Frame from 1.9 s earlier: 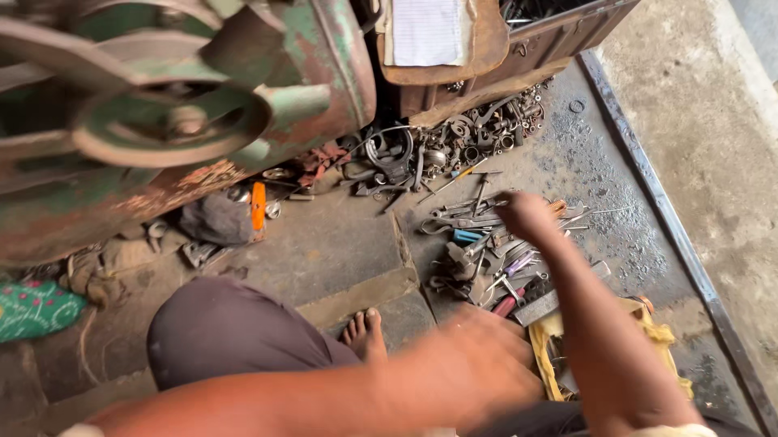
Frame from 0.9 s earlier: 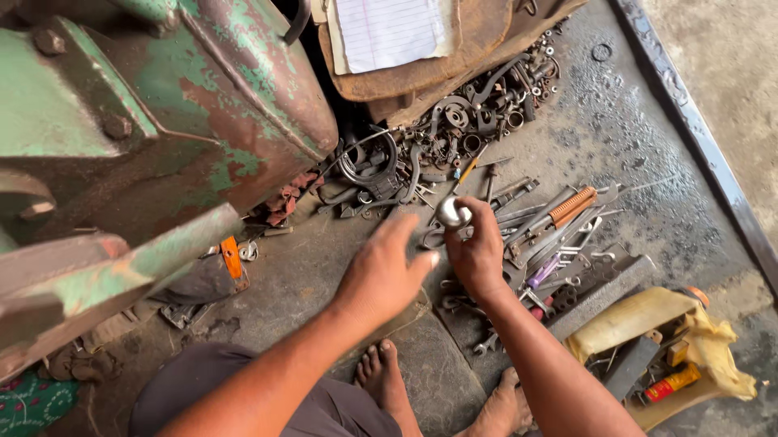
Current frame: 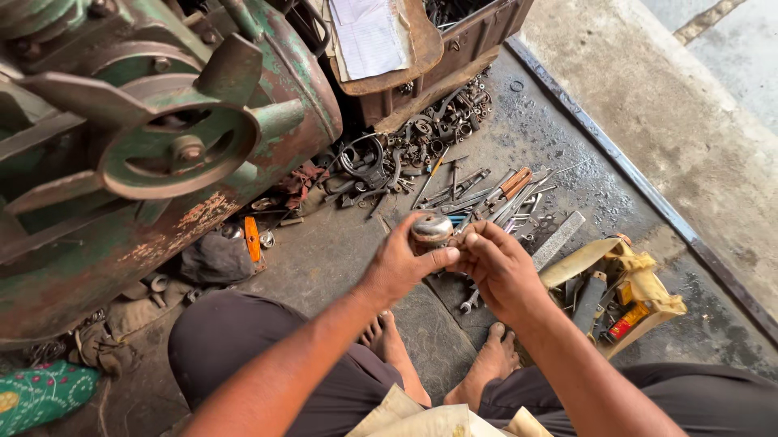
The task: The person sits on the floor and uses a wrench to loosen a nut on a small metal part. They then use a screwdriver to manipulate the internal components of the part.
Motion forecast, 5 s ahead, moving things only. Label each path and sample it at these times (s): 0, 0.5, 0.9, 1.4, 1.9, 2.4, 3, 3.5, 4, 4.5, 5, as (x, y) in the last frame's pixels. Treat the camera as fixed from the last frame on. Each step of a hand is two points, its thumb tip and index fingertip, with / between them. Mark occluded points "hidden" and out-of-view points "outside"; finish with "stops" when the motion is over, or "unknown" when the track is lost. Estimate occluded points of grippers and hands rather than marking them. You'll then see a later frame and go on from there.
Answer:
bicycle bell with chrome dome: (433, 229) (454, 272) (452, 267) (457, 267) (446, 265) (451, 271) (457, 286) (457, 291) (448, 289) (446, 268) (451, 265)
left hand: (457, 259)/(442, 220) (467, 289)/(466, 297) (464, 284)/(458, 277) (468, 282)/(466, 300) (467, 280)/(464, 278) (464, 265)/(463, 269) (488, 319)/(470, 275) (497, 311)/(470, 276) (484, 302)/(456, 278) (460, 267)/(458, 257) (472, 286)/(467, 296)
right hand: (473, 234)/(465, 238) (481, 283)/(475, 291) (476, 282)/(480, 296) (477, 281)/(474, 289) (474, 272)/(467, 276) (483, 272)/(470, 282) (479, 296)/(473, 308) (483, 307)/(476, 298) (473, 307)/(473, 299) (477, 279)/(472, 286) (488, 273)/(478, 270)

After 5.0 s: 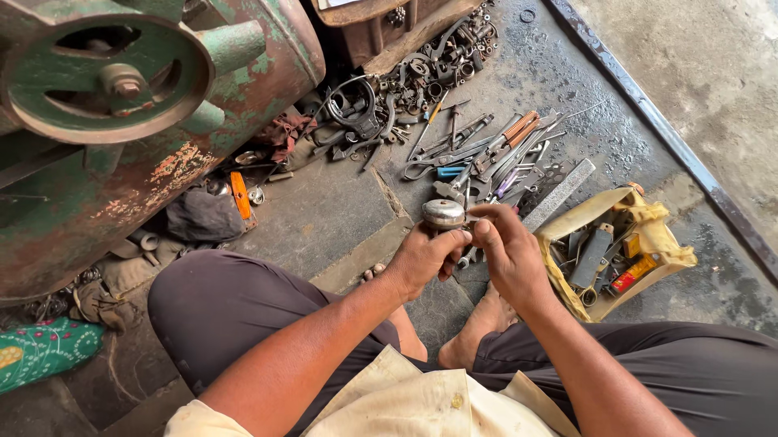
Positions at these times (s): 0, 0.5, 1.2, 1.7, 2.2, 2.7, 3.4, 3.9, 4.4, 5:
bicycle bell with chrome dome: (444, 215) (447, 216) (434, 218) (454, 243) (445, 236) (437, 230) (402, 161) (404, 165) (419, 160) (433, 181)
purple-handled screwdriver: (506, 183) (506, 183) (506, 183) (506, 183) (506, 183) (506, 183) (506, 183) (520, 137) (534, 93) (549, 136)
long grey metal bar: (559, 194) (559, 194) (559, 194) (559, 194) (559, 194) (569, 187) (609, 172) (607, 166) stops
left hand: (466, 238)/(460, 249) (467, 234)/(463, 249) (455, 235)/(449, 259) (448, 255)/(445, 234) (438, 290)/(439, 292) (450, 246)/(447, 213) (421, 166)/(410, 158) (426, 169)/(408, 156) (442, 161)/(421, 152) (457, 186)/(434, 171)
right hand: (484, 223)/(473, 221) (474, 227)/(474, 230) (463, 232)/(463, 237) (462, 229)/(470, 217) (438, 264)/(454, 259) (529, 222)/(527, 193) (546, 229)/(559, 196) (450, 186)/(476, 151) (466, 117)/(489, 92) (533, 176)/(554, 152)

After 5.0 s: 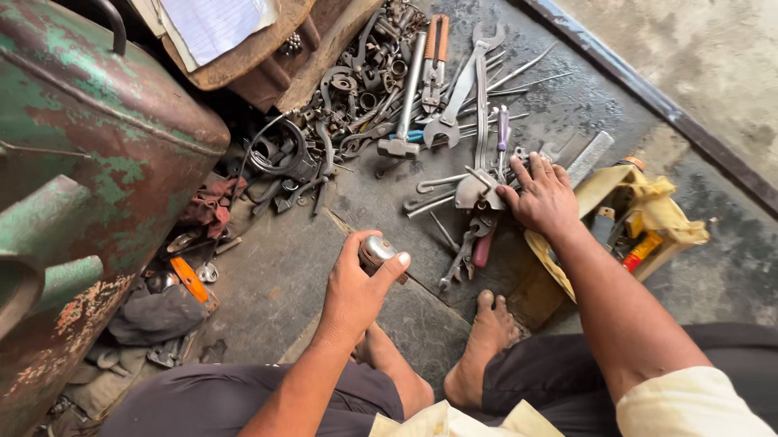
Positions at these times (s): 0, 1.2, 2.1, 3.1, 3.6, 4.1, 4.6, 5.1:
bicycle bell with chrome dome: (378, 252) (397, 262) (390, 265) hidden hidden hidden (382, 276) (382, 325)
small double open-ended wrench: hidden hidden hidden hidden hidden hidden (455, 242) (407, 333)
left hand: (405, 258)/(378, 236) (424, 276)/(391, 244) (416, 281)/(388, 248) (427, 284)/(405, 246) unknown
right hand: (498, 187)/(515, 152) (479, 163)/(496, 162) (534, 151)/(549, 137) (447, 193)/(460, 182) (453, 190)/(465, 179) (448, 180)/(464, 170) (461, 249)/(450, 240) (420, 347)/(406, 351)

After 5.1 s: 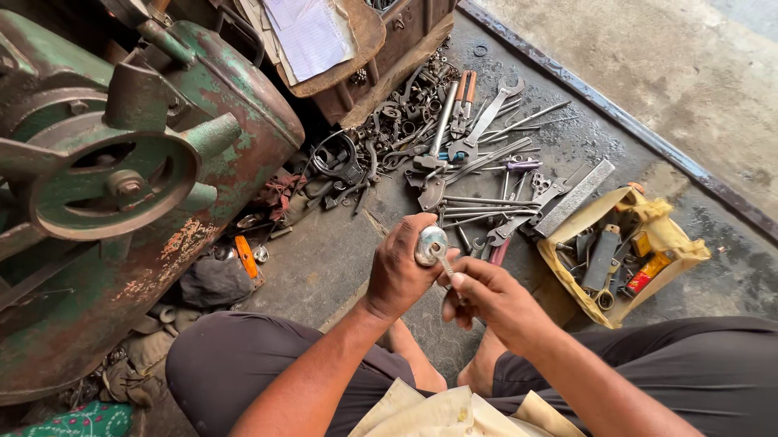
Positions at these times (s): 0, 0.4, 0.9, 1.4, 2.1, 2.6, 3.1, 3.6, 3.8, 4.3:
bicycle bell with chrome dome: (430, 245) (431, 272) (432, 283) (405, 257) (417, 262) stops
small double open-ended wrench: (446, 266) (449, 277) (441, 285) (435, 290) (440, 318) stops
left hand: (458, 254)/(429, 216) (452, 286)/(438, 255) (440, 300)/(431, 284) (417, 279)/(401, 244) (431, 296)/(410, 255) (437, 296)/(416, 254) (439, 293)/(416, 254) stops
right hand: (457, 274)/(444, 283) (458, 279)/(462, 302) (442, 322)/(440, 317) (450, 277)/(440, 273) (431, 263)/(432, 257) (435, 261)/(434, 258) (435, 254)/(436, 259) stops

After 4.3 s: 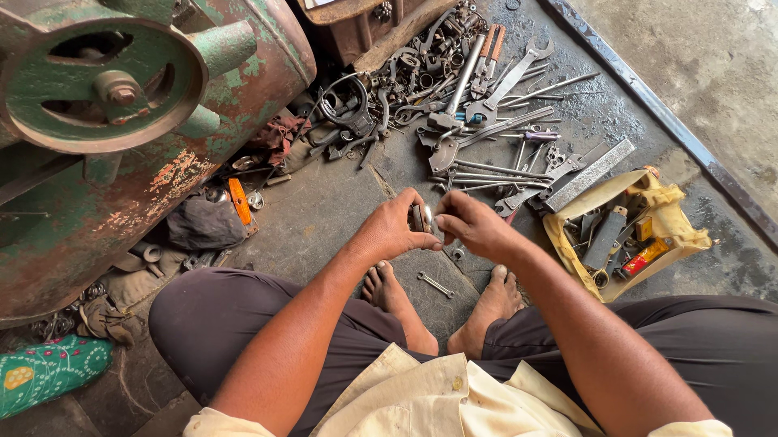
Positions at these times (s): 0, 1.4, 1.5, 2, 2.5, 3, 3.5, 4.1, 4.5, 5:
bicycle bell with chrome dome: (423, 218) (429, 205) (430, 206) (440, 211) (438, 221) (443, 223) (440, 232) stops
left hand: (440, 251)/(420, 209) (443, 229)/(447, 191) (448, 229)/(448, 192) (456, 237)/(447, 197) (455, 238)/(438, 200) (461, 247)/(448, 202) (450, 247)/(446, 208) (467, 248)/(449, 201) (465, 250)/(448, 205) (461, 243)/(447, 202)
right hand: (439, 215)/(441, 219) (441, 222)/(445, 205) (450, 194)/(453, 185) (448, 221)/(454, 203) (480, 202)/(481, 207) (474, 221)/(473, 211) (448, 246)/(444, 232) (480, 221)/(477, 208) (458, 240)/(459, 220) (503, 205)/(509, 218)

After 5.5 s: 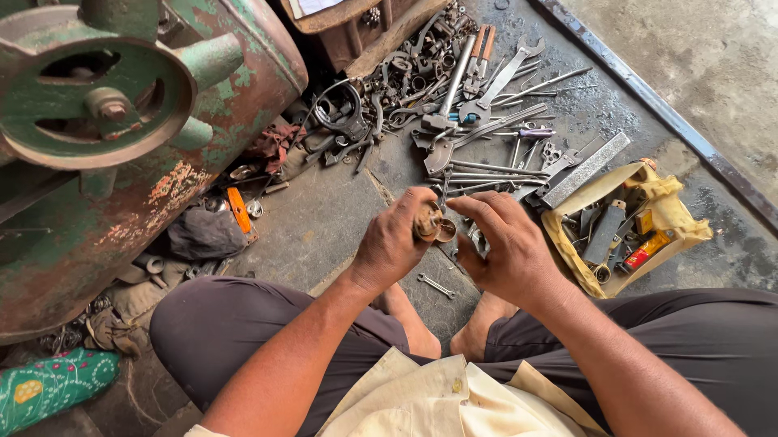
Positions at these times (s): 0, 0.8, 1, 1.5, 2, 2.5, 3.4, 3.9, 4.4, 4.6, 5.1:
left hand: (446, 232)/(433, 196) (437, 219)/(439, 196) (440, 220)/(428, 190) (454, 236)/(432, 204) (445, 231)/(423, 198) (445, 232)/(428, 204) (462, 242)/(436, 205) (454, 234)/(429, 205) (458, 238)/(435, 205) (453, 236)/(440, 207) (455, 233)/(440, 201)
right hand: (460, 239)/(450, 204) (482, 197)/(481, 211) (481, 203)/(492, 212) (445, 228)/(449, 217) (488, 199)/(484, 203) (435, 239)/(435, 225) (472, 212)/(482, 200) (445, 231)/(450, 221) (517, 185)/(507, 199) (474, 213)/(471, 196) (448, 234)/(439, 200)

